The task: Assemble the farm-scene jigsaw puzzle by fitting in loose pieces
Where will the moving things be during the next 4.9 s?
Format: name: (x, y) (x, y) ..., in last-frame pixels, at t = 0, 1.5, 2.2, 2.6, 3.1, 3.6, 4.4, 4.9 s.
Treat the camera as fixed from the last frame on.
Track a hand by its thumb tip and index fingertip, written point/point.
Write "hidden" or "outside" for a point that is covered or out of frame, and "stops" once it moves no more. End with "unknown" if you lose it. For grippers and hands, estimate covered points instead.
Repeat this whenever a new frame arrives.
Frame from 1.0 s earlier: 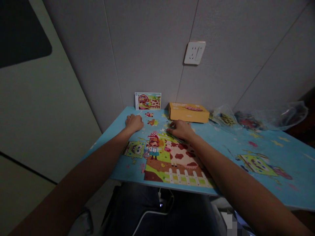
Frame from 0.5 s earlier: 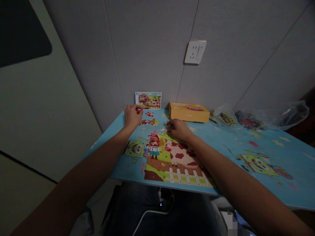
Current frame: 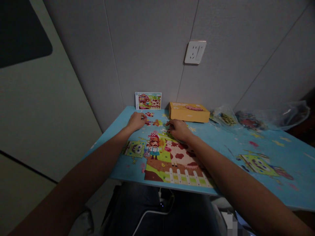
red, blue and yellow puzzle piece: (144, 117) (163, 128) (161, 124) (159, 126) (158, 129) (149, 120) (145, 131) hidden
left hand: (146, 119)/(146, 118) (164, 133)/(163, 133) (159, 123)/(161, 119) (159, 120)/(159, 123) (157, 126)/(156, 129) (146, 115)/(146, 119) (148, 125)/(143, 127) (147, 128)/(147, 127)
right hand: (171, 130)/(167, 126) (170, 132)/(160, 124) (167, 125)/(164, 116) (163, 125)/(162, 123) (163, 129)/(162, 128) (170, 132)/(174, 129) stops

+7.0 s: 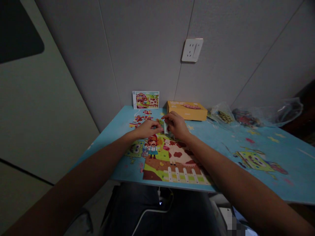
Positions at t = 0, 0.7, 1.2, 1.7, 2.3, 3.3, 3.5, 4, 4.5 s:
red barn-roof puzzle piece: (163, 126) (158, 123) (154, 128) stops
left hand: (163, 130)/(161, 132) (156, 119)/(154, 122) (153, 122)/(153, 124) (154, 124)/(154, 126) (155, 130)/(154, 129) (156, 131)/(154, 127) (156, 131)/(155, 129) (157, 131)/(159, 127) (157, 132)/(159, 128)
right hand: (167, 120)/(162, 120) (160, 129)/(160, 122) (159, 131)/(159, 133) (162, 129)/(161, 131) (163, 127)/(163, 129) (165, 129)/(167, 126) (167, 128)/(170, 125) stops

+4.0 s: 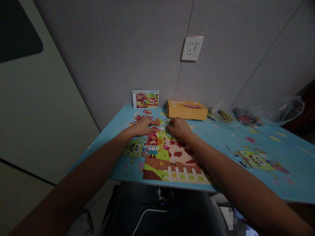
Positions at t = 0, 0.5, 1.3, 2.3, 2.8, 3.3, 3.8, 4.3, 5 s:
red barn-roof puzzle piece: (155, 129) (154, 128) (147, 117) hidden hidden hidden hidden hidden hidden
left hand: (156, 130)/(159, 126) (157, 132)/(159, 128) (148, 117)/(149, 114) (156, 124)/(158, 121) (155, 125)/(156, 123) (155, 129)/(156, 126) stops
right hand: (167, 127)/(170, 125) (167, 127)/(170, 124) (165, 128)/(164, 118) (163, 126)/(160, 122) (162, 129)/(159, 124) (162, 130)/(160, 127) (167, 129)/(161, 128) (168, 130)/(160, 131) (165, 131)/(163, 129)

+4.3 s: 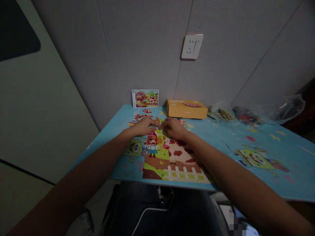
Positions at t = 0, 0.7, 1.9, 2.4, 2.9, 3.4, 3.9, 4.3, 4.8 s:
white and red puzzle piece: hidden hidden hidden (167, 130) (161, 123) stops
left hand: (155, 129)/(158, 127) (156, 129)/(158, 127) (156, 130)/(158, 127) (156, 130)/(158, 127) (159, 128)/(160, 123) (158, 126)/(163, 119) stops
right hand: (168, 129)/(160, 130) (165, 130)/(163, 128) (166, 130)/(165, 130) (165, 137)/(171, 132) (164, 126)/(162, 123) (163, 126)/(163, 120) (164, 127)/(162, 122) (163, 128)/(162, 123) (166, 128)/(161, 121)

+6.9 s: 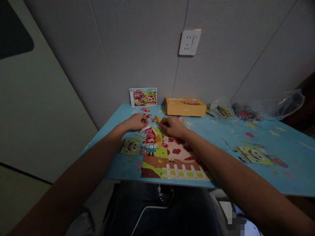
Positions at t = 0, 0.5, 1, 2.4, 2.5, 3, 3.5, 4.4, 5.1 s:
white and red puzzle piece: (146, 129) (143, 122) (143, 124) (146, 130) (146, 130) (146, 130) (146, 130) hidden hidden
left hand: (145, 125)/(147, 126) (140, 119)/(142, 119) (140, 121)/(142, 119) (145, 125)/(147, 125) (145, 125)/(147, 125) (146, 124)/(147, 125) (147, 124)/(147, 125) (148, 126)/(148, 124) (151, 122)/(150, 123)
right hand: (162, 126)/(160, 128) (162, 126)/(161, 128) (161, 126)/(161, 129) (161, 128)/(160, 130) (162, 127)/(161, 129) (162, 126)/(162, 128) (163, 126)/(162, 128) (163, 130)/(162, 128) (166, 132)/(166, 127)

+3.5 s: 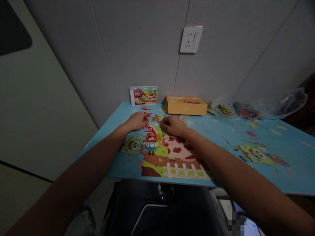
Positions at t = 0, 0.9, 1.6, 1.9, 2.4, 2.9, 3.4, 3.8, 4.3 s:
pink patterned puzzle piece: hidden hidden hidden hidden (166, 126) (159, 123) (158, 123) stops
left hand: (147, 123)/(147, 123) (148, 125)/(149, 123) (151, 121)/(150, 121) (157, 126)/(156, 123) (156, 128)/(156, 126) (157, 131)/(157, 126) (159, 129)/(159, 128) (155, 118)/(155, 119) (156, 120)/(156, 121)
right hand: (163, 125)/(162, 127) (163, 129)/(163, 127) (166, 131)/(166, 125) (162, 131)/(166, 124) (163, 134)/(163, 127) (160, 125)/(159, 125) (159, 124)/(157, 125) (159, 123)/(161, 124) (159, 125)/(161, 127)

